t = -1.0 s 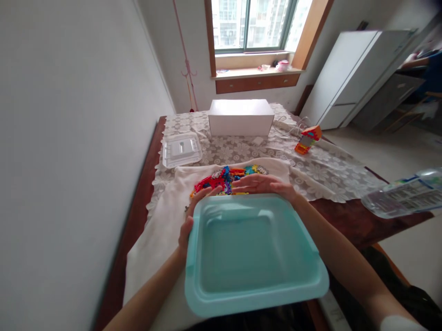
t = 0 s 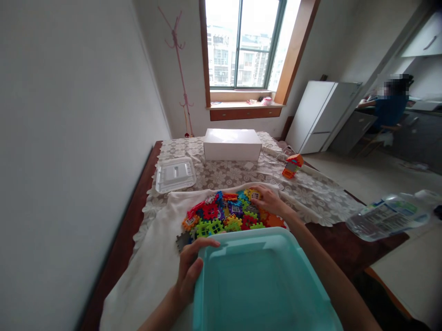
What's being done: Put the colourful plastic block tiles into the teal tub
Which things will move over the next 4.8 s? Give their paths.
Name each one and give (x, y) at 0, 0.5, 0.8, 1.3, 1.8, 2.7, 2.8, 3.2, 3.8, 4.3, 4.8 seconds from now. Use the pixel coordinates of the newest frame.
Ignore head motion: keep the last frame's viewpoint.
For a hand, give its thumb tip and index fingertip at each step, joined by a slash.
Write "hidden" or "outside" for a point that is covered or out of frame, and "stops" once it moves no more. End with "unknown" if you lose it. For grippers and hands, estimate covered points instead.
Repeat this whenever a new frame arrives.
teal plastic tub: (259, 287) (259, 281) (261, 285) (260, 288) (262, 289) (265, 293) stops
bunch of purple, yellow, grey and blue tiles: (254, 196) (252, 196) (255, 192) (251, 195) (248, 198) (242, 205) (241, 205) (238, 207) (238, 209) (239, 209) (249, 199)

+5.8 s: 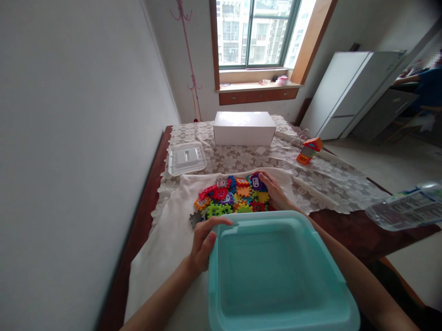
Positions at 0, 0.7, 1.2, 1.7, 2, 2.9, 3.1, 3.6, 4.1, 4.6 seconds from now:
bunch of purple, yellow, grey and blue tiles: (258, 182) (269, 178) (264, 190) (309, 193) (274, 252) (262, 275) stops
right hand: (258, 174)/(254, 175) (274, 168)/(264, 172) (261, 182)/(254, 187) (336, 190)/(304, 190) (344, 265)/(281, 242) (245, 196)/(243, 184) (244, 195)/(244, 184) (245, 198)/(243, 187) (245, 202)/(239, 187) (244, 201)/(243, 193)

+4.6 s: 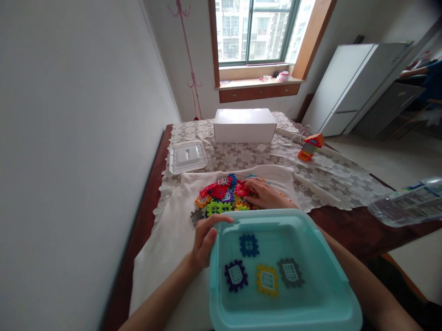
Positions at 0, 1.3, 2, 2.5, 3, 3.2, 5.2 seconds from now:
bunch of red and orange tiles: (242, 189) (258, 184) (268, 221) (279, 260) stops
bunch of light blue and orange tiles: hidden hidden hidden hidden (252, 193) (247, 194) (270, 245)
right hand: (245, 198)/(244, 190) (252, 192)/(251, 178) (305, 229)/(253, 209) (248, 203)/(244, 188) (248, 199)/(249, 196) (250, 188)/(251, 187) unknown

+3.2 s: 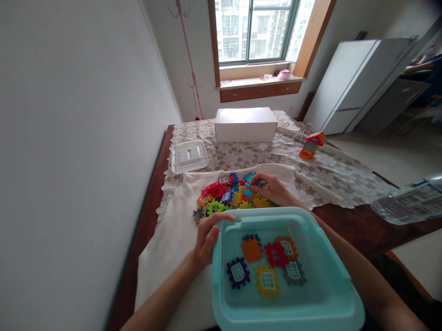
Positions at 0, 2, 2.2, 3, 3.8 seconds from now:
bunch of light blue and orange tiles: (248, 192) (272, 242) stops
bunch of yellow tiles: hidden (244, 200) (244, 200) (245, 202) (265, 224)

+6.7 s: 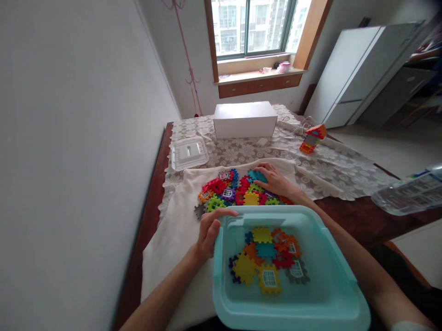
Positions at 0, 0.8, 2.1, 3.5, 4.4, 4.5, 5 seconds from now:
bunch of light blue tiles: (256, 176) (258, 178) (262, 243) stops
bunch of green and orange tiles: hidden hidden hidden (260, 177) (259, 176) (260, 175) (270, 201)
right hand: (254, 181)/(252, 171) (258, 176)/(256, 174) (260, 171)/(255, 170) (257, 179)/(257, 173) (254, 180)/(250, 172) (255, 178)/(252, 170) (270, 194)/(268, 190)

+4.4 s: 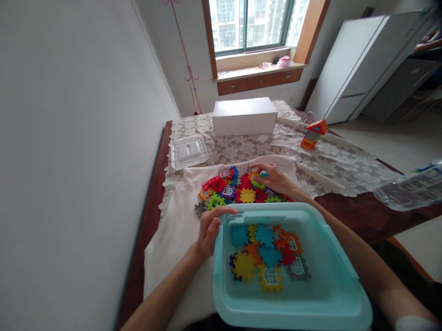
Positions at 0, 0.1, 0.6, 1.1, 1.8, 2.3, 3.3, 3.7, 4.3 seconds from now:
bunch of green and orange tiles: (259, 174) (260, 173) (270, 199) (290, 235) stops
bunch of light blue and grey tiles: hidden hidden hidden (262, 177) (262, 172) (265, 183) (275, 235) stops
right hand: (254, 177)/(251, 169) (255, 175)/(252, 167) (270, 192)/(269, 188) (256, 183)/(256, 172) (262, 168)/(261, 163) (266, 179)/(268, 173) (263, 180)/(262, 181) (258, 178)/(254, 170) (257, 180)/(256, 178)

